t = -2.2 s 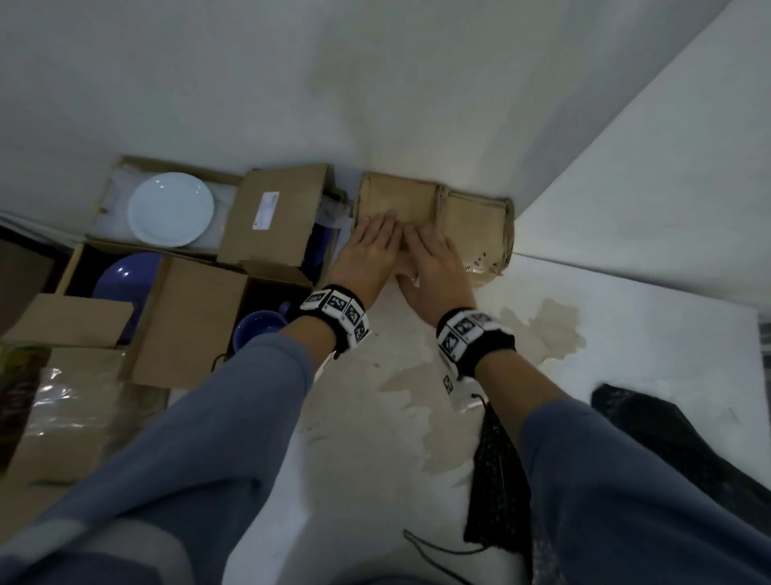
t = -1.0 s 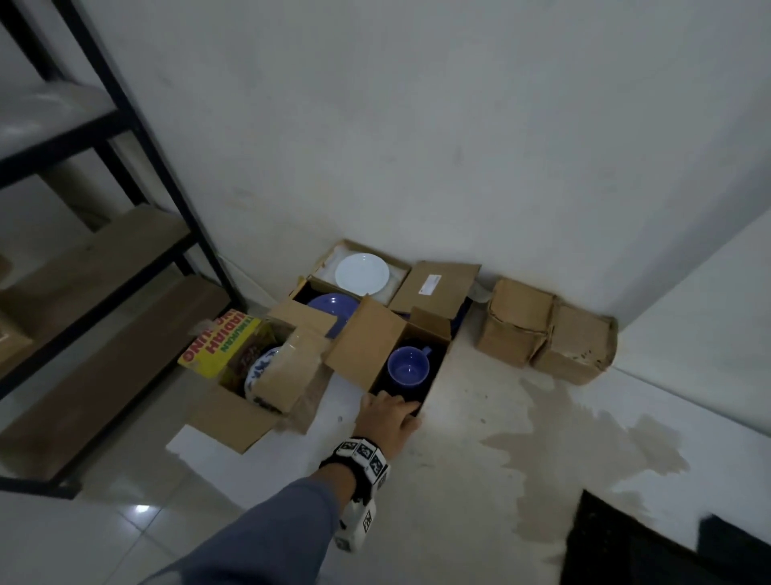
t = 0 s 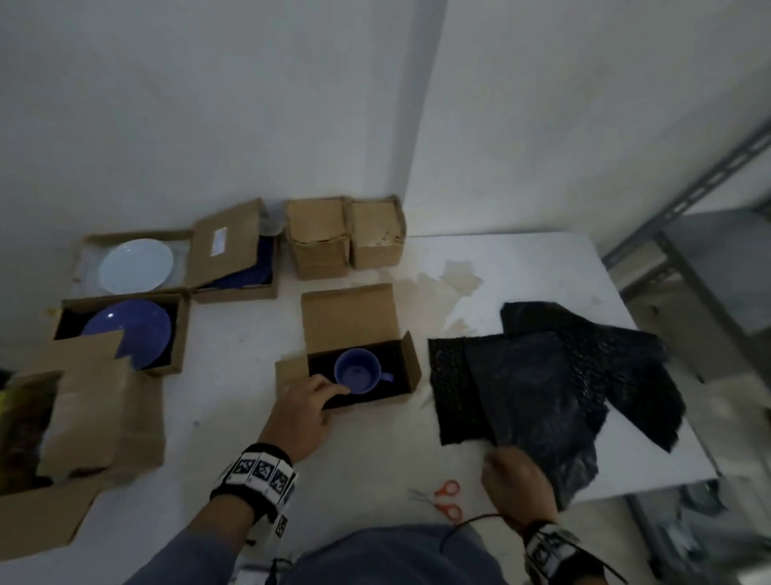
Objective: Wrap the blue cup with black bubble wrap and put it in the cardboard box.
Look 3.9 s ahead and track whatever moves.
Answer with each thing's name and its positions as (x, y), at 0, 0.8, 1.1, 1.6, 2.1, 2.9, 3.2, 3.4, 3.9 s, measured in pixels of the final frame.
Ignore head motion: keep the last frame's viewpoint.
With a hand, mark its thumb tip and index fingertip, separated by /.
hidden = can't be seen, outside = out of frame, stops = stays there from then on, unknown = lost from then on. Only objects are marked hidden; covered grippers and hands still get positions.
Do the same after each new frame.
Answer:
black bubble wrap sheet: (455, 392) (455, 392) (455, 392) (455, 392) (537, 409) (507, 375) (525, 361) (528, 378) (448, 381)
black bubble wrap sheet: hidden (438, 351) (428, 355) (449, 342) (476, 350) (491, 318) stops
smooth square black wrap sheet: (528, 404) (523, 368) (546, 323) (530, 272) (456, 271) stops
left hand: (324, 413)/(346, 394) (479, 411)/(479, 359) (470, 417)/(451, 370) (464, 367)/(457, 367) (465, 375)/(457, 372) (480, 346)/(467, 333) (552, 370)/(529, 337) (507, 357)/(507, 347) (387, 356)/(390, 383)
right hand: (486, 474)/(484, 471) (510, 424)/(514, 416) (571, 335)/(569, 326) (558, 286)/(553, 282) (531, 354)/(512, 330) (535, 382)/(529, 380) (535, 359)/(537, 364) (542, 356)/(545, 355) (497, 347)/(499, 348)

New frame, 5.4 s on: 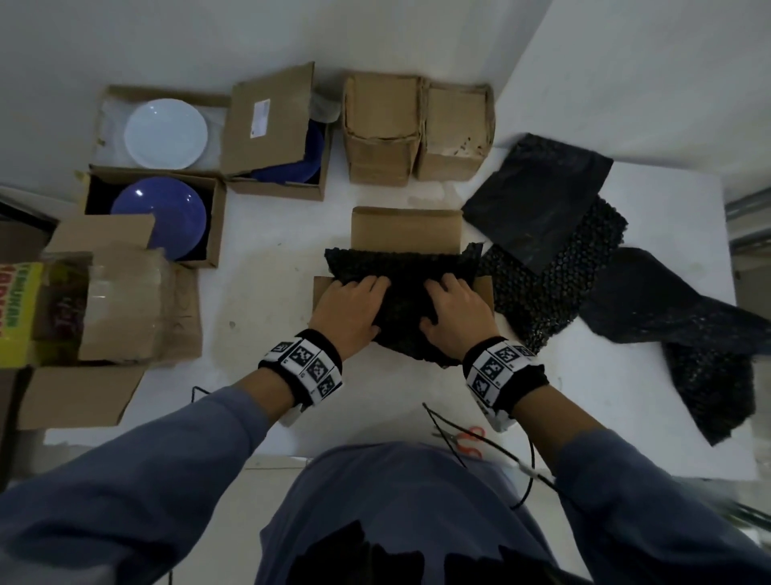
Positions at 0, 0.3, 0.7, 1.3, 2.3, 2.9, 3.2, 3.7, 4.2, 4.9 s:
left hand: (375, 331)/(383, 288) (377, 332)/(381, 289) (378, 328)/(379, 296) (401, 336)/(401, 284) (369, 328)/(400, 284) (361, 335)/(394, 296) (370, 317)/(384, 291) (387, 323)/(385, 293) (391, 314)/(397, 284) (387, 309)/(393, 279)
right hand: (423, 319)/(427, 285) (425, 311)/(426, 295) (422, 309)/(428, 312) (434, 320)/(422, 282) (431, 332)/(422, 289) (435, 320)/(426, 296) (433, 320)/(432, 308) (395, 336)/(419, 301) (401, 322)/(412, 297) (396, 314)/(411, 300)

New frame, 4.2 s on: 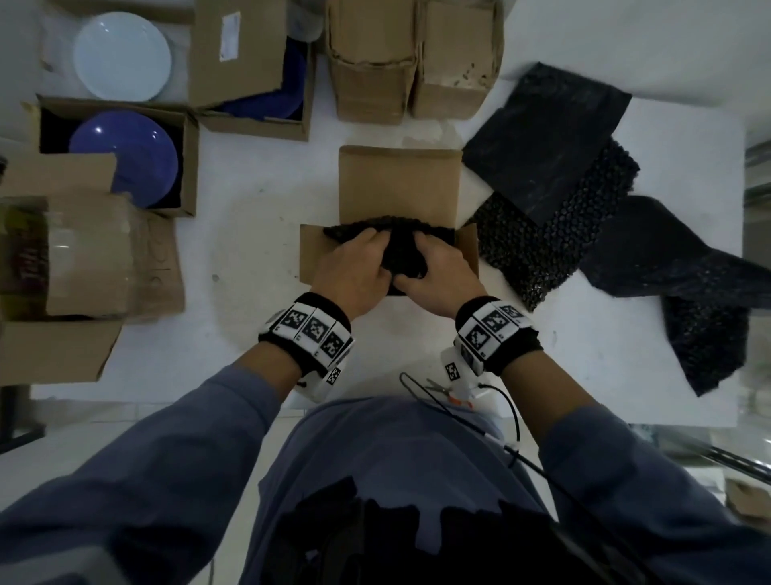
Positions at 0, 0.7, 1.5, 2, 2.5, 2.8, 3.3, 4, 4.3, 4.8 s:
left hand: (382, 266)/(389, 234) (379, 261)/(385, 229) (385, 255)/(378, 252) (375, 242)/(377, 235) (374, 244)/(370, 248) (360, 240)/(362, 237) (376, 256)/(373, 230) (316, 260)/(308, 218) (365, 283)/(355, 240) (352, 257)/(364, 245)
right hand: (393, 274)/(405, 249) (388, 266)/(404, 251) (381, 249)/(399, 264) (385, 254)/(408, 236) (381, 277)/(410, 240) (381, 274)/(411, 239) (388, 262)/(411, 242) (453, 268)/(467, 238) (438, 285)/(446, 257) (435, 269)/(435, 265)

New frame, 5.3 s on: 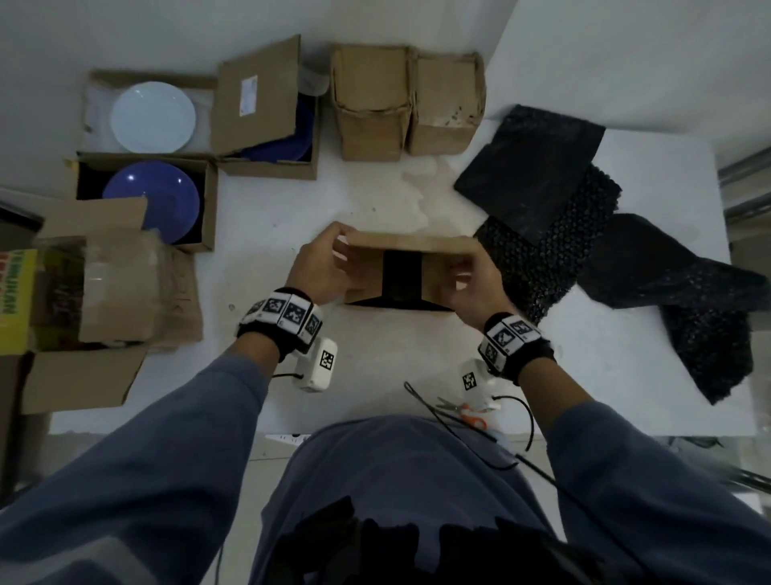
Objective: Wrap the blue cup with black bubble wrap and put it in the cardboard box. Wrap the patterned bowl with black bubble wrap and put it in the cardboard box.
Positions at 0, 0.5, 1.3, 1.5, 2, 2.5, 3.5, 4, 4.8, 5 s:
small brown cardboard box with hinged lid: (405, 269) (403, 274) (400, 276) (400, 276) (400, 270) (402, 273) hidden hidden (416, 45) (416, 45)
left hand: (367, 285)/(359, 242) (366, 304)/(362, 262) (359, 308)/(358, 272) (365, 298)/(353, 277) (409, 298)/(400, 246) (409, 303)/(400, 253) unknown
right hand: (437, 289)/(451, 245) (431, 305)/(447, 259) (429, 309)/(448, 283) (431, 305)/(448, 290) (409, 274)/(414, 244) (409, 275)/(414, 251) unknown

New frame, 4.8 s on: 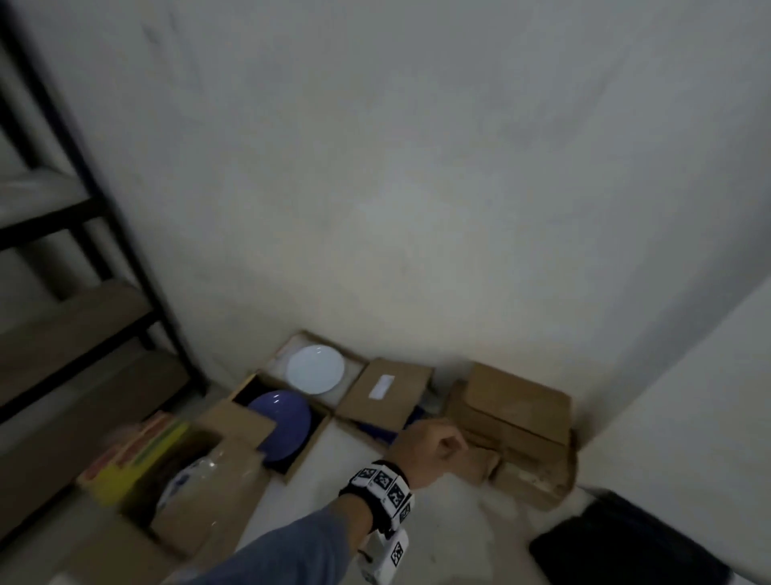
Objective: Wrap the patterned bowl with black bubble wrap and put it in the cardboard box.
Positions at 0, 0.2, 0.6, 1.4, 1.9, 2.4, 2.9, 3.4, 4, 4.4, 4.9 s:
cardboard box with yellow printed flaps: (181, 489) (181, 489) hidden hidden hidden hidden outside outside outside stops
blue and white patterned bowl: (178, 485) (178, 485) hidden hidden hidden hidden outside outside outside outside hidden

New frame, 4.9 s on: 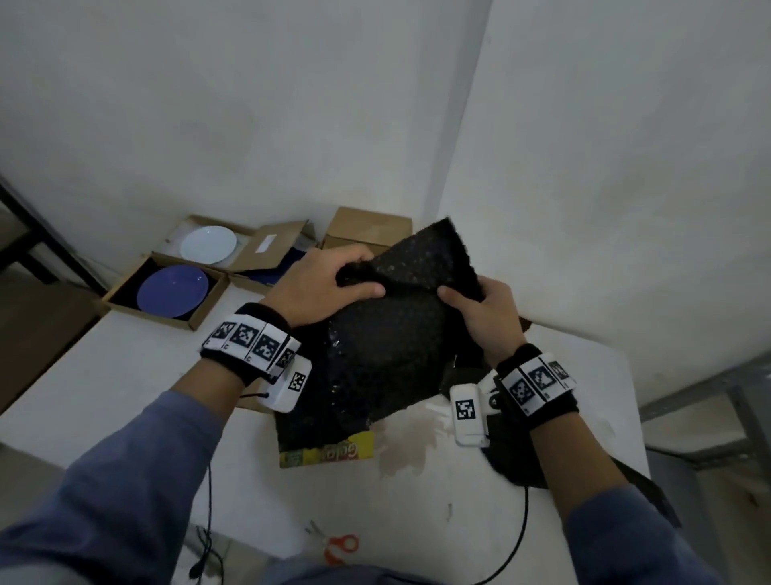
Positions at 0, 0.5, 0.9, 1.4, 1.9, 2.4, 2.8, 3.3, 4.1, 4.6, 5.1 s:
black bubble wrap sheet: (385, 338) (352, 385) (339, 364) (338, 369) (327, 388) (338, 388) (339, 391) (337, 394) (351, 410) (352, 418) (347, 427)
cardboard box with yellow printed flaps: (323, 449) (323, 449) (323, 449) (323, 449) (323, 449) (323, 449) (323, 449) (307, 366) (316, 416) stops
left hand: (383, 289)/(375, 275) (283, 352)/(274, 354) (255, 335)/(238, 303) (284, 412)/(294, 376) (278, 414)/(270, 415) (296, 407)/(313, 368) (303, 400)/(320, 370) (281, 389)/(292, 394) (326, 427)/(344, 387) (329, 423)/(356, 385) (327, 429)/(341, 402)
right hand: (440, 287)/(443, 278) (429, 358)/(424, 358) (407, 344)/(409, 346) (345, 392)/(348, 353) (349, 388)/(350, 383) (355, 388)/(348, 361) (343, 386)/(348, 381) (336, 433)/(342, 424) (340, 412)/(344, 405) (345, 416)/(350, 412) (335, 450)/(342, 448)

